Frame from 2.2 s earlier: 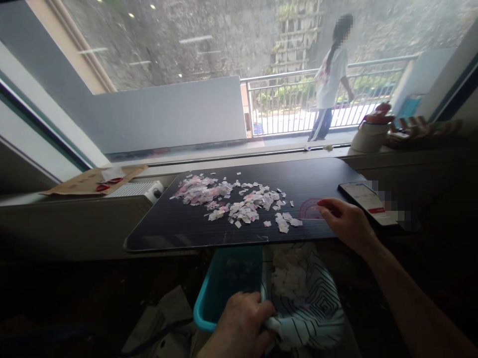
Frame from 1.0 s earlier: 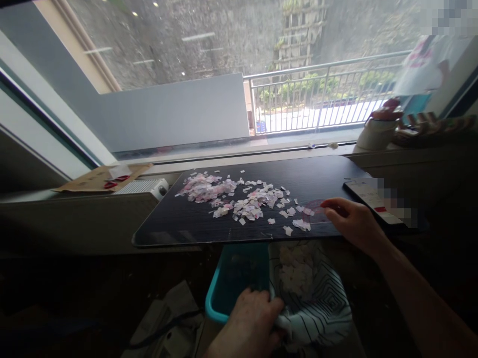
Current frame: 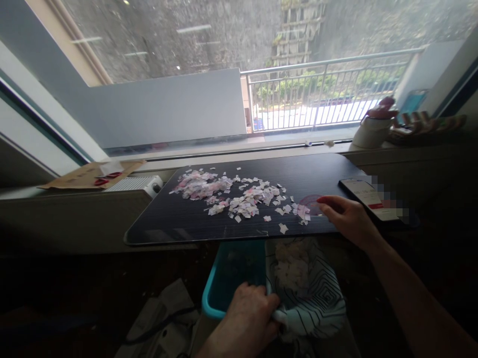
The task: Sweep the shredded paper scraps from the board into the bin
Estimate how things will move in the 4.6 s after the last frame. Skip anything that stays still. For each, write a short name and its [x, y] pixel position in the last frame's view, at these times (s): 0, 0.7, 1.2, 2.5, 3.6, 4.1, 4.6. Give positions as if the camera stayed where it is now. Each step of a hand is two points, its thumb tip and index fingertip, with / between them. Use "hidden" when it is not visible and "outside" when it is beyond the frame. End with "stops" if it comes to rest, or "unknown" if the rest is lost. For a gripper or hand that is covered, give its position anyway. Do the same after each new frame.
pink transparent protractor: [311, 206] [309, 207] [299, 212] [320, 219] [308, 200] stops
bin with patterned liner: [306, 288] [305, 288] [305, 289] [305, 286] [306, 288] [302, 278] [301, 275]
teal plastic bin: [235, 276] [234, 275] [233, 272] [229, 279] [226, 279] [227, 265] [228, 270]
left hand: [274, 322]/[274, 319] [276, 330]/[280, 290] [281, 309]/[277, 279] [270, 323]/[271, 321] [265, 330]/[265, 315] [261, 311]/[260, 302] [260, 305]/[268, 299]
right hand: [321, 205]/[318, 203] [320, 204]/[317, 202] [307, 217]/[301, 213] [331, 221]/[327, 217] [318, 198]/[316, 199] [317, 198]/[316, 200] [316, 202]/[312, 201]

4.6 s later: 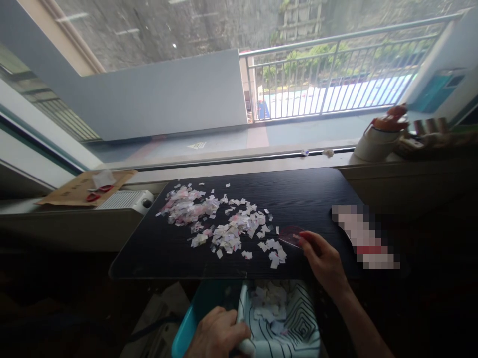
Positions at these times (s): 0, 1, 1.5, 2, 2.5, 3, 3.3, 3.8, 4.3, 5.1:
pink transparent protractor: [292, 237] [298, 252] [297, 251] [290, 256] [294, 258] [291, 262] [288, 260] [290, 266] [300, 257] [304, 267]
bin with patterned liner: [279, 318] [283, 325] [280, 325] [280, 329] [283, 333] [282, 337] [283, 336] [285, 337] [287, 336] [290, 336]
left hand: [235, 352]/[243, 345] [244, 348]/[248, 346] [242, 347]/[246, 346] [246, 352]/[245, 350] [248, 357]/[244, 356] outside [248, 357]/[247, 357] outside stops
right hand: [301, 240]/[299, 234] [308, 252]/[305, 245] [308, 251]/[306, 244] [303, 255]/[301, 248] [302, 260]/[300, 254] [300, 263]/[299, 257] [300, 261]/[297, 255] [300, 264]/[297, 259] [309, 258]/[308, 251] [315, 265]/[313, 260]

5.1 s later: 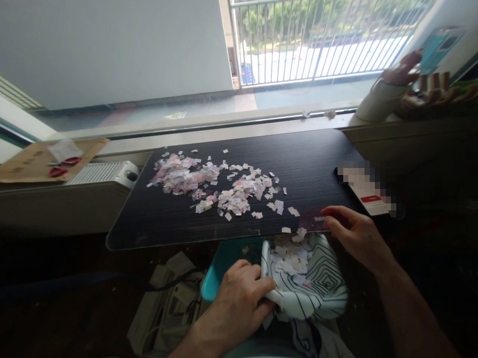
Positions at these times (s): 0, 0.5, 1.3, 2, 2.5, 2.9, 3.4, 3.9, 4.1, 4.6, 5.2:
pink transparent protractor: [313, 220] [308, 209] [314, 223] [292, 199] [296, 206] [295, 202] [304, 204] [298, 209] [301, 211] [304, 208] [296, 212]
right hand: [325, 216]/[321, 213] [317, 208]/[314, 204] [327, 222]/[323, 218] [303, 202]/[301, 197] [303, 202]/[300, 199] [306, 200]/[304, 197] [312, 203]/[309, 200] [310, 208]/[308, 205] [311, 211]/[308, 208] [315, 209]/[313, 205] [306, 212]/[303, 210]

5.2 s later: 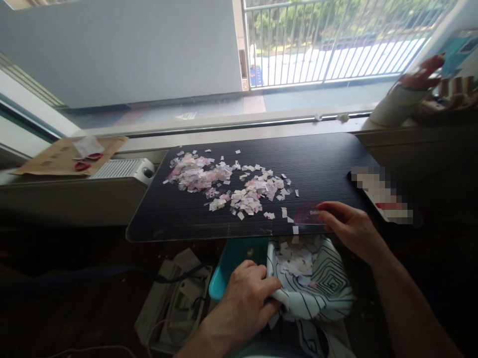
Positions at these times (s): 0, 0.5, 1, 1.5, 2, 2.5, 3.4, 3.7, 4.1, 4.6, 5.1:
pink transparent protractor: [308, 214] [295, 211] [307, 216] [304, 216] [304, 223] [288, 207] [300, 221] [297, 223] [300, 225] [299, 191] [303, 195]
bin with patterned liner: [308, 278] [305, 277] [306, 276] [308, 278] [308, 278] [296, 275] stops
teal plastic bin: [237, 264] [234, 264] [236, 263] [237, 264] [237, 264] [227, 265] stops
left hand: [279, 297]/[277, 296] [275, 295]/[273, 295] [277, 294]/[275, 295] [278, 296]/[277, 296] [278, 297]/[276, 296] [268, 295]/[266, 294] [269, 295]/[266, 294] [271, 295]/[267, 296] [270, 294]/[267, 295] [265, 295]/[265, 295] [265, 294]/[265, 294]
right hand: [319, 215]/[315, 212] [307, 210]/[303, 207] [317, 215]/[314, 212] [318, 217]/[315, 214] [314, 219]/[312, 216] [298, 208]/[295, 206] [308, 217]/[306, 216] [305, 219]/[303, 217] [311, 219]/[308, 218] [308, 195]/[307, 192] [316, 199]/[314, 195]

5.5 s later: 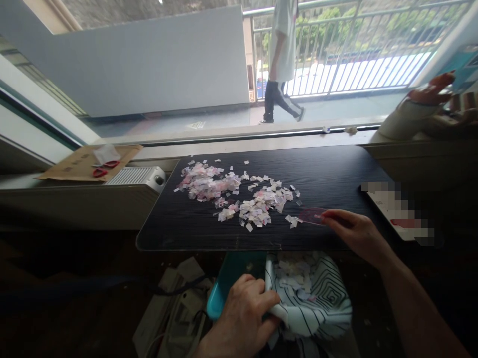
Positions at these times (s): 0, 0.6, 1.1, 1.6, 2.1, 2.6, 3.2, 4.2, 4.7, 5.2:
pink transparent protractor: [312, 216] [302, 218] [298, 229] [313, 203] [279, 239] [280, 243] [276, 216] [259, 228] [268, 219] [261, 220]
bin with patterned liner: [308, 294] [303, 292] [305, 294] [314, 297] [315, 298] [318, 304] [297, 292] [292, 288] stops
teal plastic bin: [236, 279] [232, 280] [233, 279] [240, 278] [240, 278] [243, 277] [227, 280] stops
left hand: [275, 311]/[276, 312] [271, 313]/[272, 312] [273, 311]/[274, 311] [283, 316]/[279, 315] [285, 318]/[277, 312] [288, 319]/[281, 311] [269, 315]/[263, 310] [264, 312]/[260, 304] [265, 313]/[260, 307] [266, 315]/[261, 306]
right hand: [324, 218]/[321, 214] [316, 225]/[311, 221] [314, 235]/[308, 232] [326, 212]/[321, 208] [299, 242]/[290, 237] [300, 251]/[291, 245] [290, 223]/[284, 219] [270, 228]/[265, 228] [278, 224]/[274, 222] [270, 223]/[266, 222]

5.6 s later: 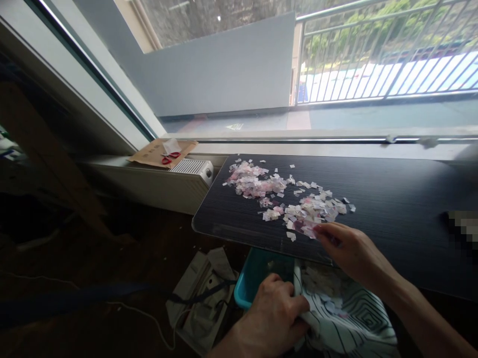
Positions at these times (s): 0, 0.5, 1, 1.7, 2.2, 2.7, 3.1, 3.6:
pink transparent protractor: [308, 230] [316, 224] [305, 240] [302, 240] [302, 248] [307, 237] [304, 238] [325, 238]
bin with patterned liner: [344, 310] [344, 312] [346, 314] [351, 320] [352, 321] [347, 315] [308, 300] [311, 302]
teal plastic bin: [264, 276] [264, 278] [265, 277] [268, 276] [268, 276] [265, 275] [239, 275] [240, 276]
left hand: [308, 328]/[302, 317] [307, 329]/[302, 318] [309, 330]/[305, 317] [312, 329]/[306, 319] [314, 329]/[307, 318] [308, 327]/[303, 315] [278, 317]/[275, 315] [279, 317]/[276, 315]
right hand: [324, 235]/[316, 233] [326, 231]/[319, 228] [325, 244]/[316, 242] [319, 246]/[309, 245] [321, 250]/[311, 250] [323, 245]/[313, 242] [323, 247]/[313, 245] [339, 241]/[332, 239]

